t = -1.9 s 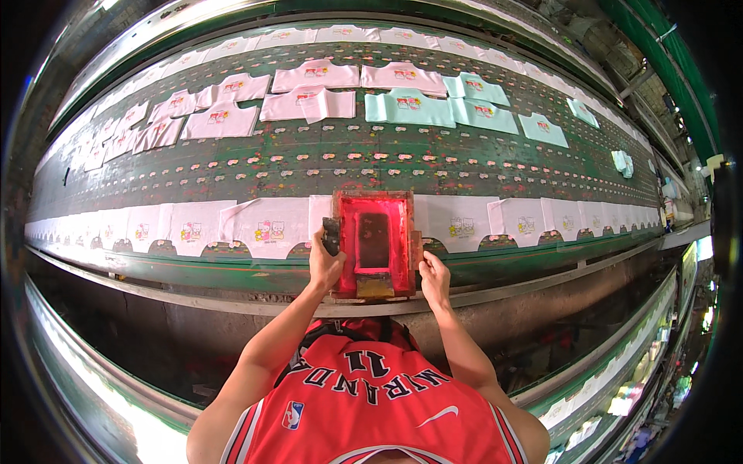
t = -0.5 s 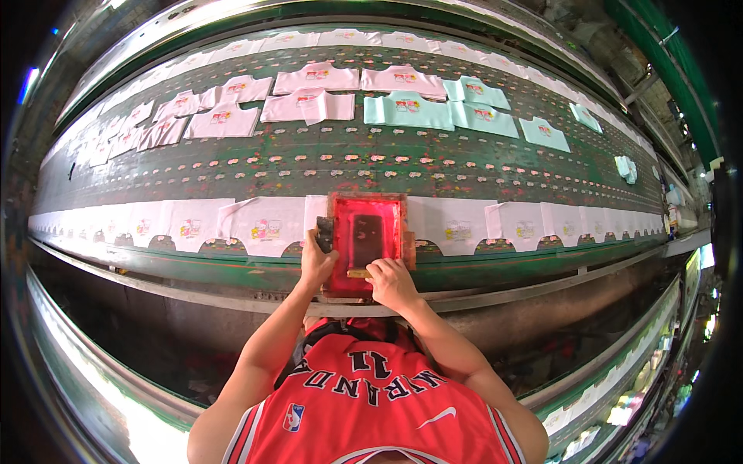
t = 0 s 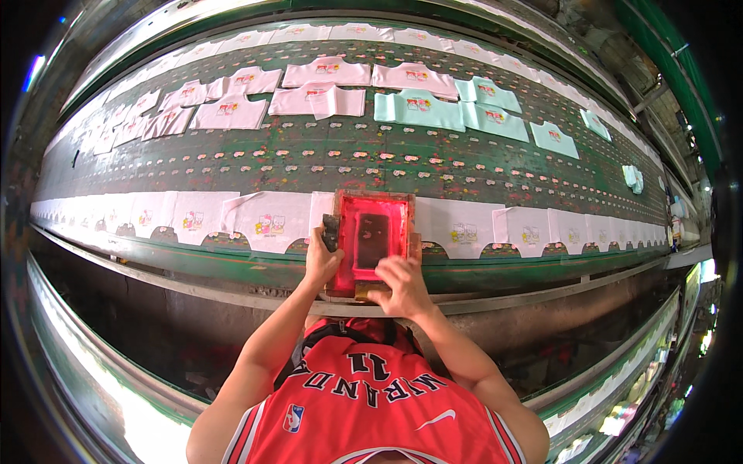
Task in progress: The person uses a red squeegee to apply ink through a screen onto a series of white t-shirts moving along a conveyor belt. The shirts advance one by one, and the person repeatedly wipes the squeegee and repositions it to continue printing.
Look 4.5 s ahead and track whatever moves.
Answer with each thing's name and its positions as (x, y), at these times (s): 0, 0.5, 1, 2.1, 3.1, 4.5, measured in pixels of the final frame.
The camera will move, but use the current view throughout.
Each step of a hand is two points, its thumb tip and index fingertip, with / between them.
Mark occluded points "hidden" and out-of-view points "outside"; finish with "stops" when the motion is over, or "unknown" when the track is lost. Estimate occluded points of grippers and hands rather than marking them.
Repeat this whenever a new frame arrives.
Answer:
wooden printing screen with red ink: (374, 246) (372, 247) (372, 245) (374, 245) (375, 250) (460, 247)
small wooden-handled squeegee: (371, 291) (371, 291) (371, 291) (374, 220) (371, 291) (465, 285)
left hand: (339, 251)/(321, 226) (340, 250)/(323, 228) (340, 250)/(323, 227) (340, 250)/(323, 225) (343, 255)/(325, 229) (432, 253)/(414, 229)
right hand: (375, 290)/(379, 266) (371, 231)/(385, 182) (369, 227)/(382, 186) (376, 226)/(375, 217) (386, 287)/(396, 269) (494, 261)/(497, 250)

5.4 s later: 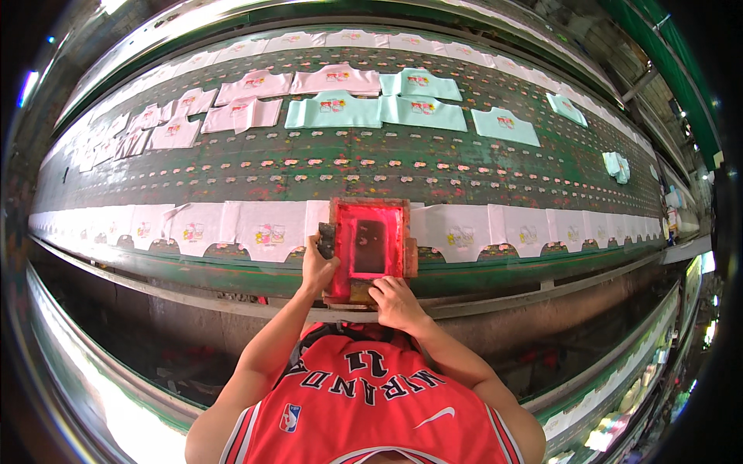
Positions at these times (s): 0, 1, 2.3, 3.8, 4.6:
wooden printing screen with red ink: (369, 252) (370, 252) (370, 251) (456, 249) (456, 249)
small wooden-handled squeegee: (368, 292) (369, 227) (372, 292) (458, 288) (467, 283)
left hand: (336, 259)/(318, 235) (337, 259)/(318, 236) (338, 258)/(321, 233) (426, 255)/(406, 232) (429, 257)/(408, 234)
right hand: (375, 304)/(373, 290) (375, 232)/(373, 223) (411, 262)/(422, 253) (490, 263)/(491, 250) (467, 291)/(469, 281)

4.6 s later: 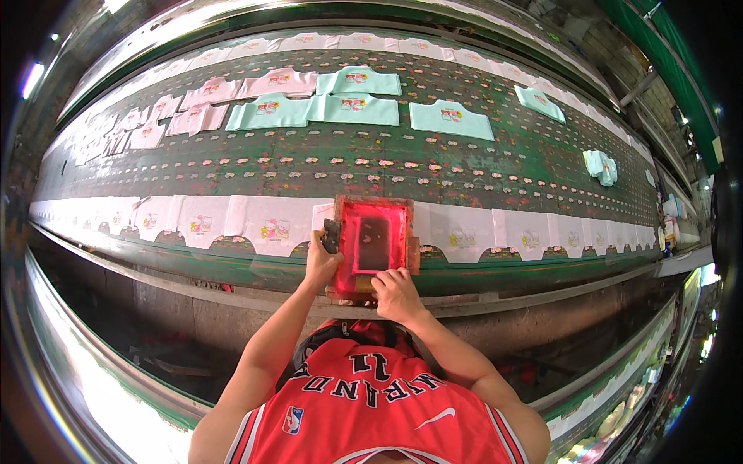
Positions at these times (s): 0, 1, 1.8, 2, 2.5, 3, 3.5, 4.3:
wooden printing screen with red ink: (373, 249) (372, 249) (372, 250) (372, 251) (371, 249) (370, 249) (396, 248) (459, 252)
small wooden-handled squeegee: (371, 285) (370, 287) (377, 263) (378, 221) (371, 260) (367, 292) (393, 290) (460, 290)
left hand: (340, 255)/(322, 230) (335, 241)/(325, 234) (334, 242)/(324, 233) (335, 242)/(324, 232) (335, 241)/(325, 232) (344, 254)/(322, 232) (362, 253)/(345, 228) (431, 256)/(414, 234)
right hand: (376, 294)/(376, 284) (381, 286)/(375, 284) (383, 266)/(382, 261) (383, 226)/(382, 220) (376, 266)/(374, 258) (391, 285)/(401, 269) (440, 270)/(444, 261) (500, 264)/(496, 260)

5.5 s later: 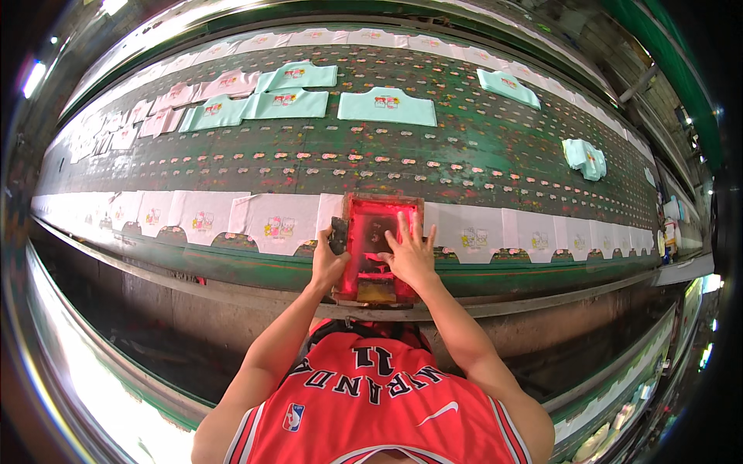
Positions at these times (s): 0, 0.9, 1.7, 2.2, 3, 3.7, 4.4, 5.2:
wooden printing screen with red ink: (380, 249) (381, 248) (379, 248) (378, 249) (381, 250) (393, 248) (469, 251) (470, 251)
small wooden-handled squeegee: (376, 293) (374, 292) (376, 270) (380, 213) (375, 292) (389, 293) (471, 292) (474, 292)
left hand: (347, 252)/(330, 227) (348, 253)/(331, 229) (348, 256)/(331, 229) (349, 256)/(332, 227) (350, 254)/(333, 228) (360, 252)/(342, 225) (441, 257)/(423, 232) (443, 255)/(425, 233)
right hand: (379, 255)/(388, 232) (383, 308)/(382, 292) (393, 274)/(387, 268) (388, 218)/(388, 212) (384, 300)/(384, 290) (439, 268)/(440, 264) (506, 268)/(504, 264) (507, 269)/(505, 263)

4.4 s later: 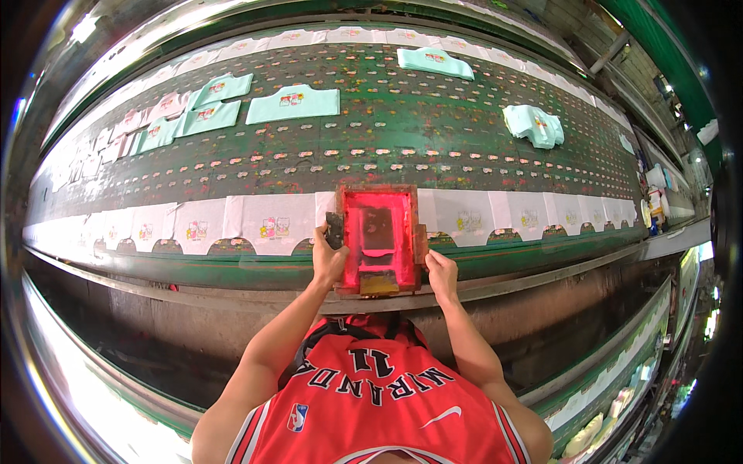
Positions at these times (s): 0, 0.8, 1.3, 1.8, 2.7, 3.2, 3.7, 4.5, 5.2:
wooden printing screen with red ink: (378, 239) (379, 238) (378, 241) (378, 240) (377, 239) (378, 241) (382, 238) (466, 238) (464, 236)
small wooden-handled squeegee: (378, 283) (379, 282) (379, 282) (379, 269) (378, 241) (379, 285) (384, 284) (474, 279) (480, 273)
left hand: (344, 247)/(325, 223) (346, 245)/(325, 223) (346, 247)/(325, 224) (344, 247)/(324, 223) (345, 247)/(324, 223) (348, 247)/(327, 224) (349, 247)/(329, 224) (440, 245)/(421, 224) (439, 242)/(416, 221)
right hand: (427, 255)/(429, 250) (428, 255)/(429, 249) (403, 276)/(409, 264) (392, 272)/(387, 266) (388, 245)/(382, 237) (390, 285)/(395, 267) (427, 249)/(431, 239) (505, 246)/(502, 239) (497, 266)/(499, 250)

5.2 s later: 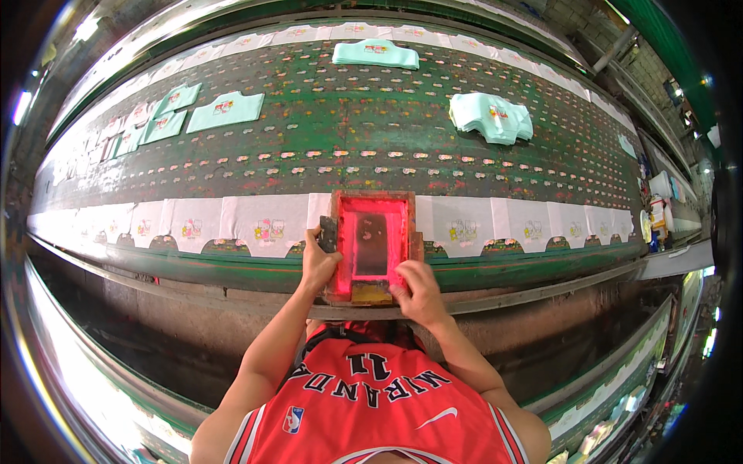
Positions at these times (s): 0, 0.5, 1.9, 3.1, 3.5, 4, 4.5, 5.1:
wooden printing screen with red ink: (373, 247) (371, 247) (372, 246) (460, 245) stops
small wooden-handled squeegee: (370, 293) (370, 283) (370, 292) (461, 287) (460, 287) (474, 287) (469, 283) (462, 214)
left hand: (339, 253)/(318, 229) (339, 252)/(317, 228) (339, 252)/(320, 227) (430, 250)/(410, 227) stops
right hand: (396, 287)/(399, 269) (385, 289)/(380, 280) (381, 303)/(381, 283) (499, 261)/(498, 254) (498, 262)/(495, 253) (482, 292)/(484, 276) (478, 288)/(473, 279) (468, 216)/(466, 211)

